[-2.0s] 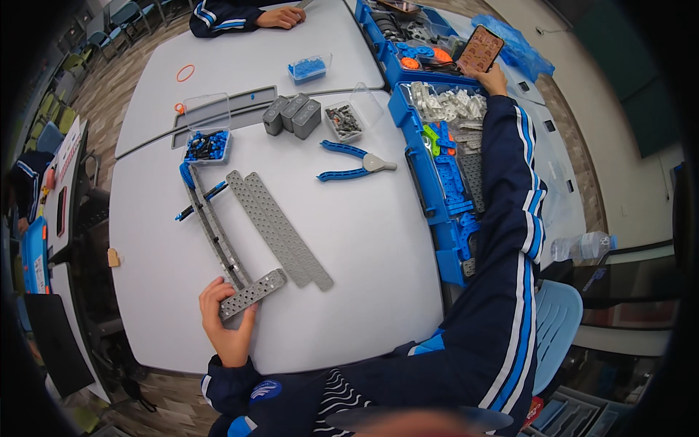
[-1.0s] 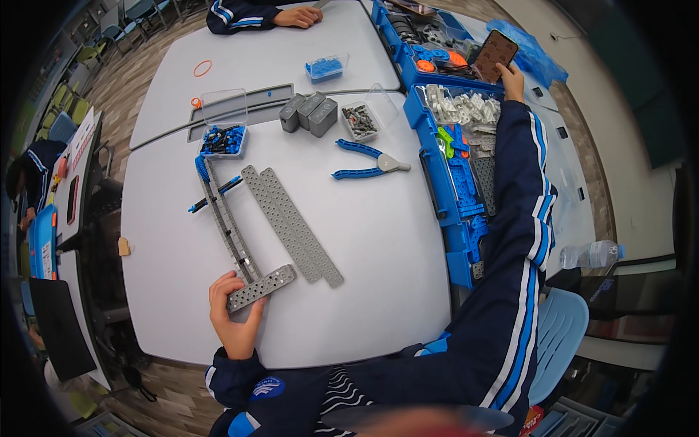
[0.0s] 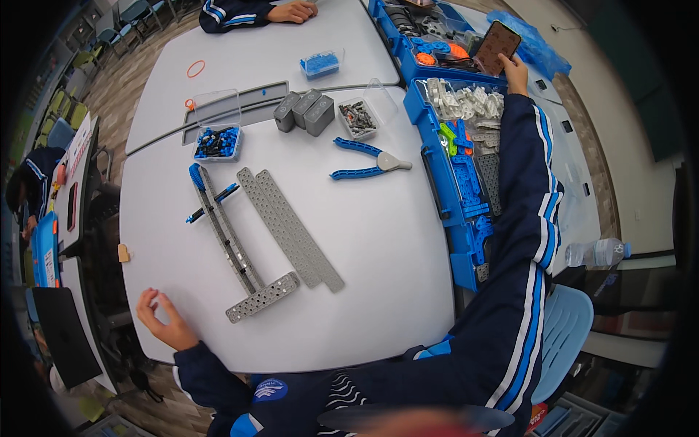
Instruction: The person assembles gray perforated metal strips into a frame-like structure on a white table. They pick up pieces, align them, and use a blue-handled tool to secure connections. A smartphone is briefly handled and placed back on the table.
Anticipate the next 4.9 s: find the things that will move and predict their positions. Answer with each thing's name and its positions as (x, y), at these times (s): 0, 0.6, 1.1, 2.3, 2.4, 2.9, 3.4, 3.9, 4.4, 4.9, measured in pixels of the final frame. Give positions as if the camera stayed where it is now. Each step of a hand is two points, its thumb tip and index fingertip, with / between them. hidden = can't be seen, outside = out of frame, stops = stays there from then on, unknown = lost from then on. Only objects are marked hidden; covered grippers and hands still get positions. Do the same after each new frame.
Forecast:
left hand: (159, 297)/(154, 293) (115, 290)/(114, 287) (117, 290)/(118, 286) (119, 289)/(120, 286) (119, 290)/(120, 286) (108, 278)/(110, 275) (104, 280)/(100, 281) stops

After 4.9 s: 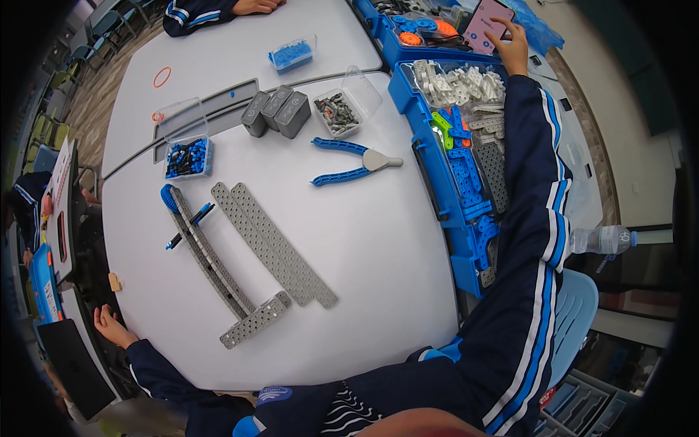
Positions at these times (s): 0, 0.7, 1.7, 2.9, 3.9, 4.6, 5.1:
tan square cracker: (114, 282) (114, 282) (114, 282) (120, 270) (351, 378) outside (369, 428)
left hand: (102, 308)/(98, 307) (102, 308)/(98, 307) (102, 308)/(98, 307) (125, 278)/(114, 281) (248, 427)/(314, 373) (247, 436)/outside (250, 417)/(322, 419)
right hand: (486, 31)/(493, 18) (486, 31)/(500, 16) (488, 33)/(503, 16) (500, 20)/(513, 11) (504, 24)/(523, 20) (499, 30)/(505, 15) (501, 28)/(506, 12)

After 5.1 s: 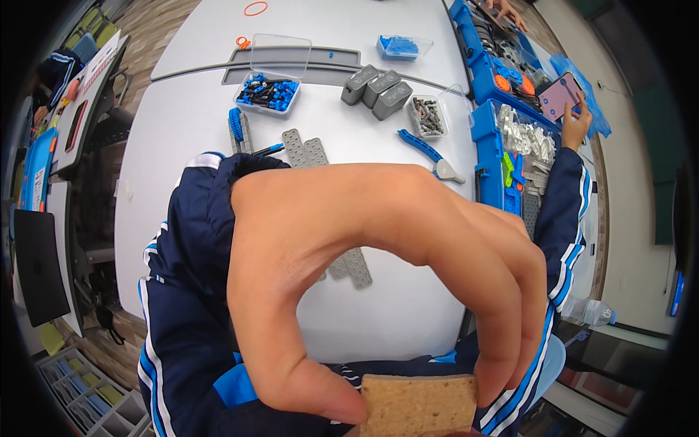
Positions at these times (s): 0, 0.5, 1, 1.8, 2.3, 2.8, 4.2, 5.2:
tan square cracker: (418, 405) (403, 412) (400, 407) (114, 192) (123, 188) stops
left hand: (372, 378)/(484, 360) (372, 395)/(481, 372) (319, 396)/(460, 377) (123, 196)/(111, 193) (132, 191)/(120, 188) (121, 306)/(119, 313) (188, 302)/(190, 313) (186, 292)/(188, 303)

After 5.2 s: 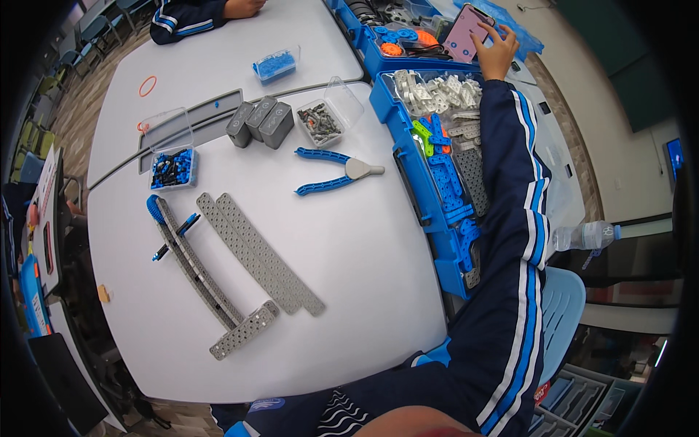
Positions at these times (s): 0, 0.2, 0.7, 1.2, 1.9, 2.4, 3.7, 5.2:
left hand: (200, 361)/(206, 370) (200, 361)/(206, 370) (199, 361)/(205, 370) (194, 365)/(201, 374) (132, 417)/(127, 418) (244, 338)/(216, 316) (242, 349)/(225, 334) (243, 352)/(226, 336)
right hand: (472, 33)/(479, 22) (474, 33)/(481, 22) (473, 33)/(484, 22) (472, 34)/(482, 23) outside (325, 267)/(307, 250) (479, 54)/(479, 42) (471, 45)/(477, 32)

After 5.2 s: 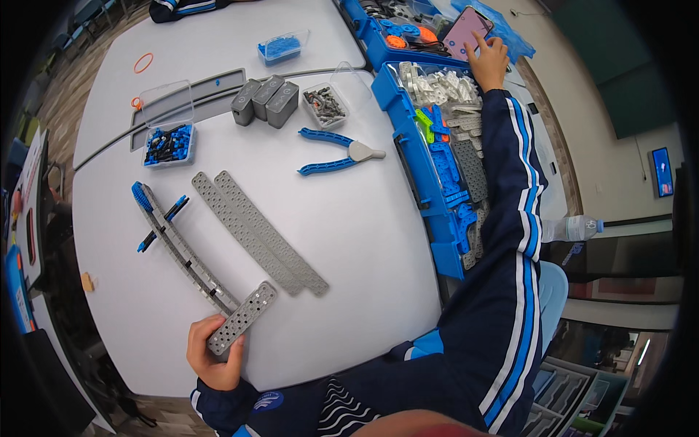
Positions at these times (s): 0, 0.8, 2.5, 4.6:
right hand: (467, 42)/(475, 30) (467, 35)/(478, 23) (488, 50)/(481, 40) (478, 45)/(473, 31)

